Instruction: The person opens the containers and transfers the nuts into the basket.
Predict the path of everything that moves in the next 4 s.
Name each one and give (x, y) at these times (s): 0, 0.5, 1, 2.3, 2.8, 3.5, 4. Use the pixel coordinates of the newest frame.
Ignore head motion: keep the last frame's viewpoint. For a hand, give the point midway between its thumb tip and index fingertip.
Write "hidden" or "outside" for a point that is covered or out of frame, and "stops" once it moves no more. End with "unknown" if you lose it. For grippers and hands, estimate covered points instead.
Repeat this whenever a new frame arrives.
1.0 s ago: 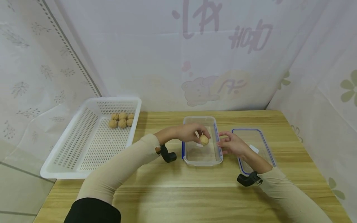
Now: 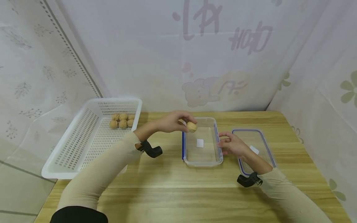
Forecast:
light brown walnut: (191, 127) (179, 122) (162, 120) (124, 122) (124, 129) (128, 132) (129, 131)
left hand: (188, 128) (175, 124) (158, 121) (118, 122) (119, 128) (125, 133) (125, 131)

